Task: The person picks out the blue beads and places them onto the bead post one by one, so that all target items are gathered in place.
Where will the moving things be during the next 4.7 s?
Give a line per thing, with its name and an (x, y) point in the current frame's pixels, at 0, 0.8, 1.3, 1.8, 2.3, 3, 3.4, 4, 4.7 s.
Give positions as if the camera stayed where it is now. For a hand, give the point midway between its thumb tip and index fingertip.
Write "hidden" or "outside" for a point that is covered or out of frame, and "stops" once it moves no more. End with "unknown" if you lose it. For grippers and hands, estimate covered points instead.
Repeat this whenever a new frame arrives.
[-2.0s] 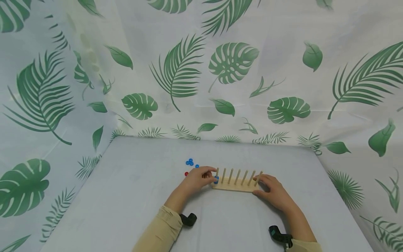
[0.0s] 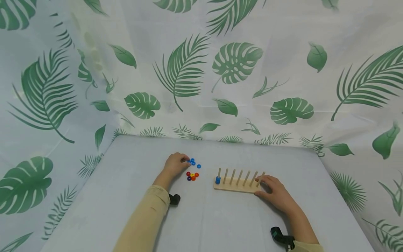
blue bead: (189, 162) (188, 161) (192, 158) (199, 157) (208, 159) (219, 167) (221, 168) (220, 171) (218, 176)
left hand: (196, 162) (197, 161) (200, 159) (207, 159) (216, 160) (227, 168) (228, 169) (228, 171) (227, 177)

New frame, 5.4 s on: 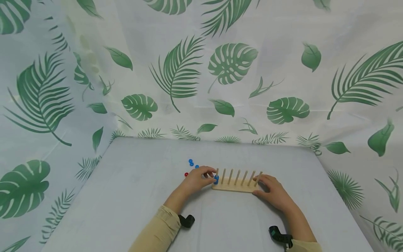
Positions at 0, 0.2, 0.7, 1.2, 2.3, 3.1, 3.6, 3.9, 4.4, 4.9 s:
blue bead: (191, 161) (191, 161) (191, 161) (191, 161) (188, 164) (187, 164) (186, 161) (189, 159) (199, 161) (212, 165)
left hand: (223, 176) (218, 171) (201, 162) (195, 159) (195, 163) (195, 163) (194, 162) (197, 160) (207, 162) (220, 165)

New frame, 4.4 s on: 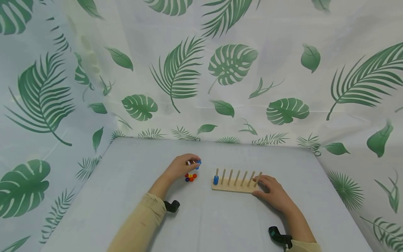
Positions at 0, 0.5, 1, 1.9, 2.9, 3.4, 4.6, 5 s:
blue bead: (199, 162) (212, 165) (217, 168) (217, 172) (216, 176) stops
left hand: (207, 163) (220, 166) (224, 167) (225, 172) (224, 175) (224, 175) (209, 163) (199, 159)

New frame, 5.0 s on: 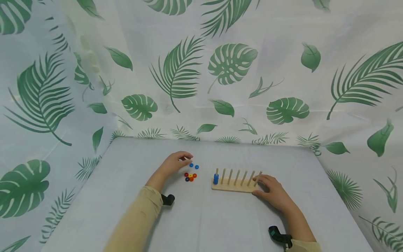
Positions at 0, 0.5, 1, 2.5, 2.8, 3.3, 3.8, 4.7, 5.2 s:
blue bead: (191, 165) (191, 165) (191, 165) (190, 164) (189, 162) (196, 158) (208, 161) (217, 168) (217, 171)
left hand: (199, 159) (198, 162) (199, 164) (198, 164) (197, 163) (205, 160) (216, 162) (225, 169) (225, 171)

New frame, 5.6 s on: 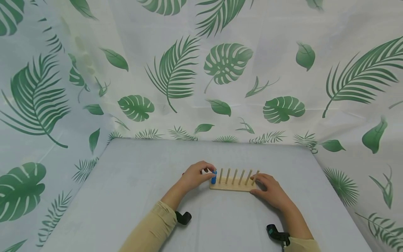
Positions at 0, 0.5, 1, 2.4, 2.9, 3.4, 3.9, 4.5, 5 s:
blue bead: (194, 167) (194, 167) (194, 167) (194, 167) (194, 167) (194, 166) (194, 166) (195, 164) (208, 161)
left hand: (222, 172) (222, 173) (222, 174) (202, 162) (202, 164) (202, 166) (202, 167) (203, 165) (216, 162)

